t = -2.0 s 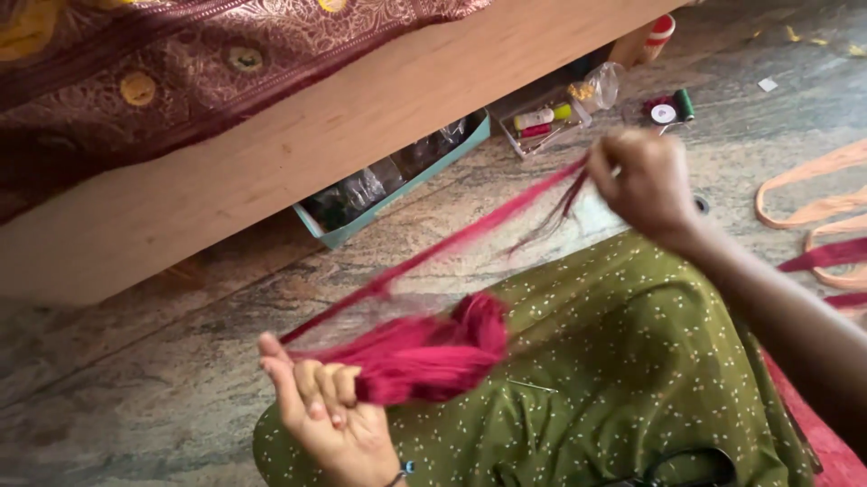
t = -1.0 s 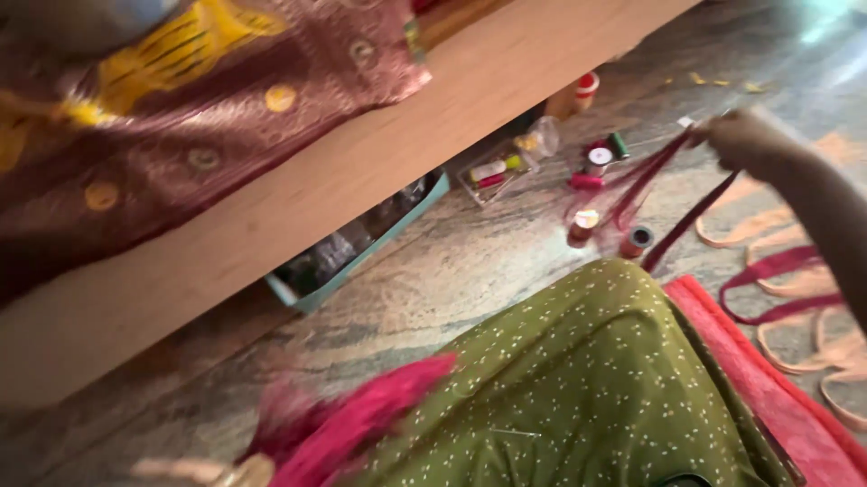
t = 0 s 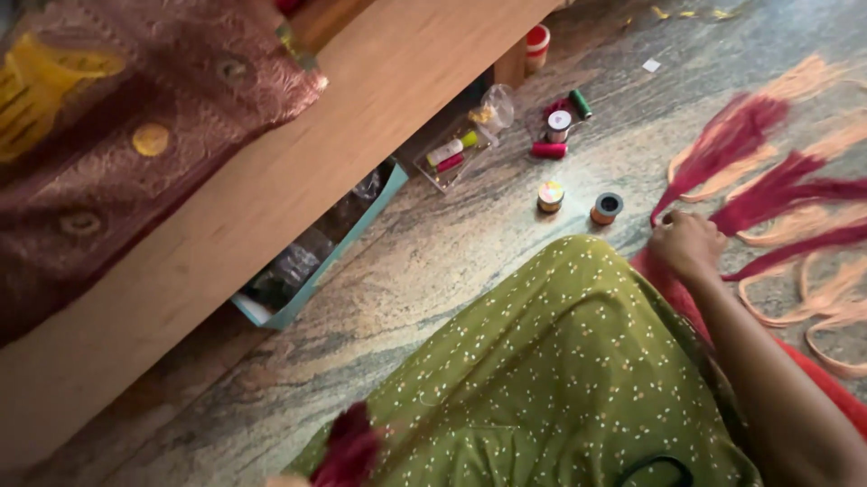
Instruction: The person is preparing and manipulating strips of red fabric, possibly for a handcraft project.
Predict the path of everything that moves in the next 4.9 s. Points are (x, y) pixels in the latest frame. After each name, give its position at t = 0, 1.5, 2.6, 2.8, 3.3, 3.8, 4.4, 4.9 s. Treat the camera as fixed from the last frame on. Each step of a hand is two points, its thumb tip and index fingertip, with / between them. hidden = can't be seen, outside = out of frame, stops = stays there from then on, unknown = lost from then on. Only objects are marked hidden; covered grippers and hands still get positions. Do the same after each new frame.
thick dark red thread bundle: hidden (367, 365) (373, 206) (296, 320) (314, 336) outside outside (197, 482)
thin dark red thread strip: (718, 152) (619, 452) stops
right hand: (658, 226)/(667, 220) (483, 307)/(495, 329) (263, 218)/(283, 263) (298, 315)/(322, 336) (242, 245)/(237, 282) (359, 261)/(353, 255) (266, 479)/(272, 463) (293, 453)/(284, 425)

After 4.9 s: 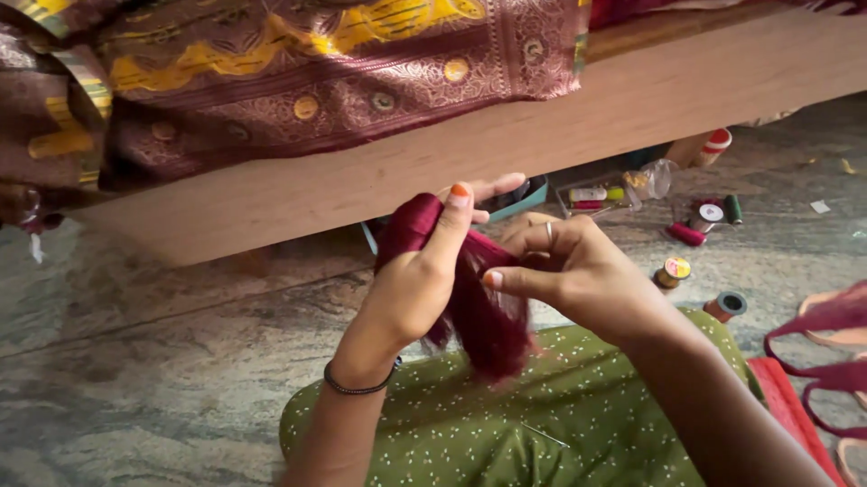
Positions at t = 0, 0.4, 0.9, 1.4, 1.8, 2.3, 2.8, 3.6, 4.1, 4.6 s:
thick dark red thread bundle: (447, 264) (444, 264) (447, 261) (436, 262) (433, 262) (426, 257) (410, 262) (418, 269) (420, 275) (381, 262)
thin dark red thread strip: hidden hidden hidden hidden hidden (491, 243) (473, 246) (467, 252) (480, 302) (471, 296)
left hand: (459, 186)/(516, 189) (458, 184)/(514, 185) (461, 182)/(512, 185) (438, 175)/(468, 163) (436, 176)/(475, 172) (436, 186)/(486, 202) (411, 182)/(462, 190) (419, 185)/(458, 195) (397, 191)/(446, 216) (411, 206)/(456, 221)
right hand: (496, 286)/(485, 271) (494, 278)/(488, 277) (510, 254)/(491, 249) (505, 266)/(493, 256) (500, 266)/(482, 263) (529, 266)/(519, 275) (508, 274)/(501, 272) (493, 276)/(485, 275) (535, 366)/(521, 377) (540, 332)/(539, 328)

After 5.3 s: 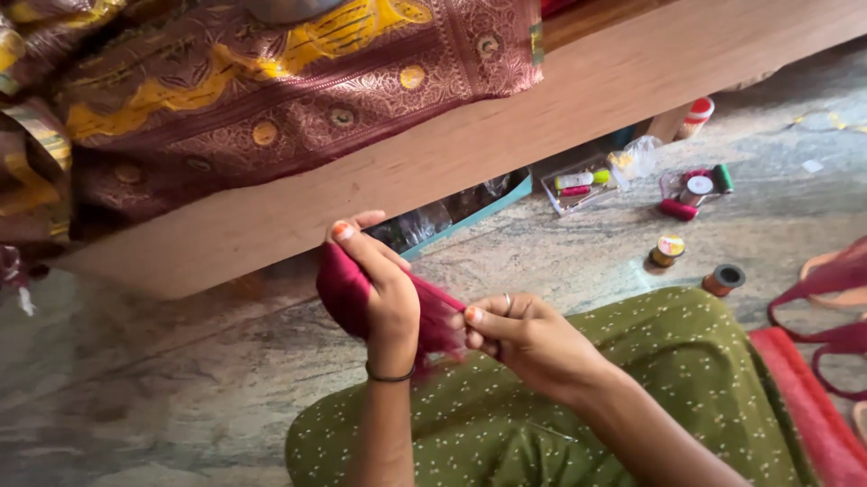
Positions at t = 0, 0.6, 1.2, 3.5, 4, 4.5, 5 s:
thick dark red thread bundle: (366, 291) (363, 280) (464, 307) hidden (555, 322) (415, 456) (422, 461)
thin dark red thread strip: (440, 298) (486, 305) (522, 314) (819, 188) (782, 225) stops
left hand: (344, 220)/(383, 221) (347, 218)/(383, 218) (462, 259)/(489, 263) unknown
right hand: (473, 313)/(460, 322) (582, 334)/(572, 341) (514, 339)/(501, 341) (733, 213)/(734, 223) (597, 250)/(590, 227) (479, 466)/(472, 474) (507, 426)/(509, 440)

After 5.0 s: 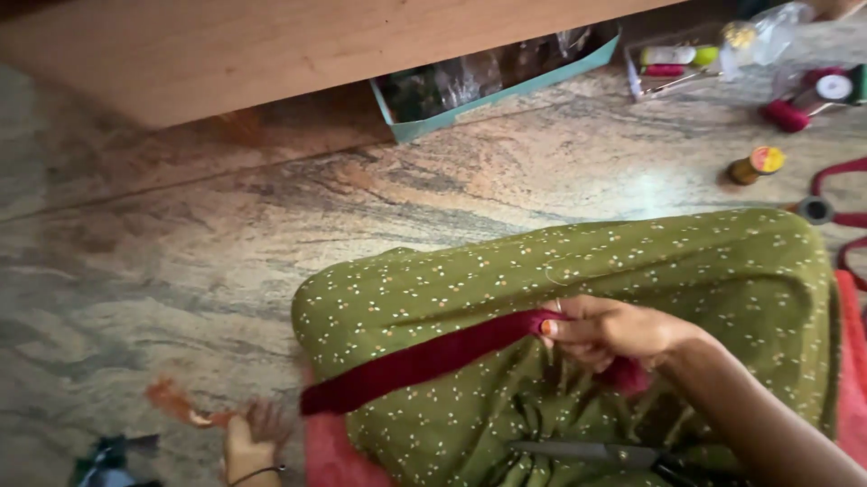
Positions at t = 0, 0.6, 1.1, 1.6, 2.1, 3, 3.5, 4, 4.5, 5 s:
thick dark red thread bundle: (454, 352) (539, 352) (537, 337) (422, 268) (454, 236) (428, 218) (411, 212) (414, 215) (407, 205) (394, 210)
left hand: (245, 405)/(252, 397) (499, 426)/(496, 418) (584, 385)/(604, 389) (489, 260)/(591, 193) (463, 166)/(521, 126) (402, 139)/(445, 110) (407, 147)/(438, 122) (419, 150)/(428, 121) (417, 144)/(433, 122) (396, 151)/(421, 139)
right hand: (551, 334)/(549, 347) (616, 284)/(615, 301) (507, 292)/(503, 292) (535, 271)/(522, 240) (527, 252)/(525, 238) (506, 237)/(490, 229) (488, 244)/(486, 235) (489, 237)/(487, 234) (480, 243)/(481, 233) (478, 244)/(467, 224)

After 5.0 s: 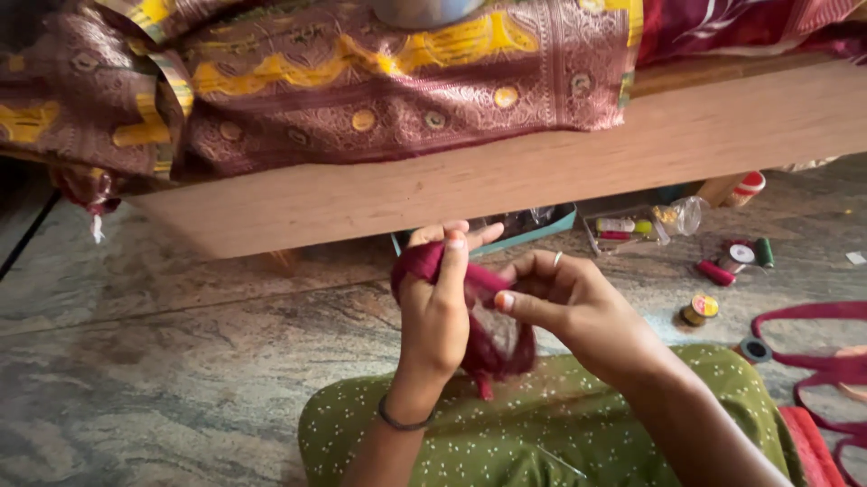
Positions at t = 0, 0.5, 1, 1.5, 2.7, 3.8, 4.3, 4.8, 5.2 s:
thick dark red thread bundle: (440, 277) (427, 291) (429, 280) (435, 278) (437, 272) (454, 282) (429, 303) (410, 294) (496, 279)
left hand: (450, 236)/(464, 230) (428, 247)/(450, 237) (446, 242)/(460, 234) (452, 243)/(470, 236) (458, 240)/(468, 232) (497, 261)/(520, 263) (427, 258)/(451, 263) (438, 243)/(463, 252) (541, 251)/(551, 262)
right hand: (501, 306)/(491, 293) (494, 315)/(485, 322) (479, 317)/(477, 308) (494, 304)/(483, 294) (485, 311)/(465, 283) (566, 358)/(557, 339) (520, 347)/(508, 360) (586, 360)/(577, 367) (556, 319)/(545, 303)

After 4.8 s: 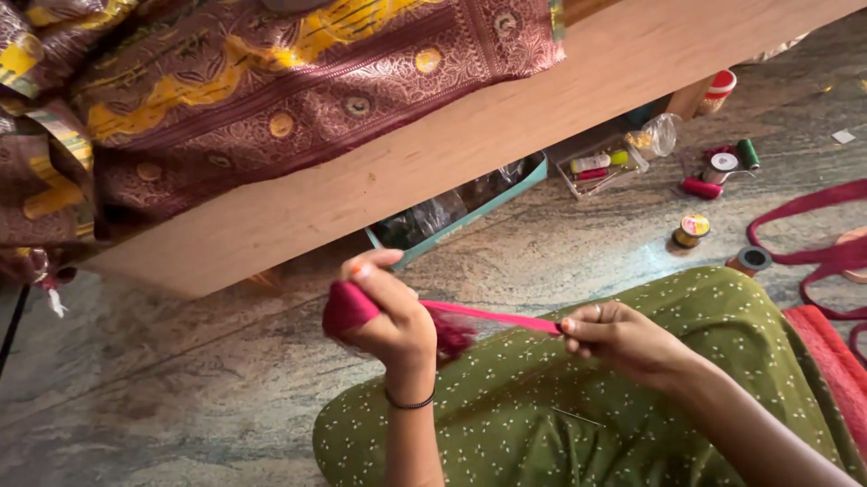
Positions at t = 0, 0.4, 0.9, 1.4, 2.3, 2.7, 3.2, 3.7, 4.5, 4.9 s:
thick dark red thread bundle: (366, 311) (436, 281) (436, 268) (426, 266) (410, 254) (412, 258) (403, 260) (399, 264) (393, 275) (416, 282)
left hand: (364, 260)/(398, 261) (475, 240)/(491, 248) (470, 239)/(500, 238) (454, 235)/(483, 235) (453, 231)/(477, 197) (442, 232)/(469, 205) (426, 228)/(457, 205) (410, 228)/(430, 214) (400, 239)/(430, 230) (444, 253)/(473, 235)
right hand: (567, 326)/(561, 335) (514, 302)/(502, 287) (510, 303)/(493, 285) (499, 300)/(494, 296) (469, 285)/(462, 281) (476, 292)/(467, 278) (477, 287)/(479, 274) (468, 292)/(472, 284) (532, 329)/(524, 338) (564, 323)/(557, 315)

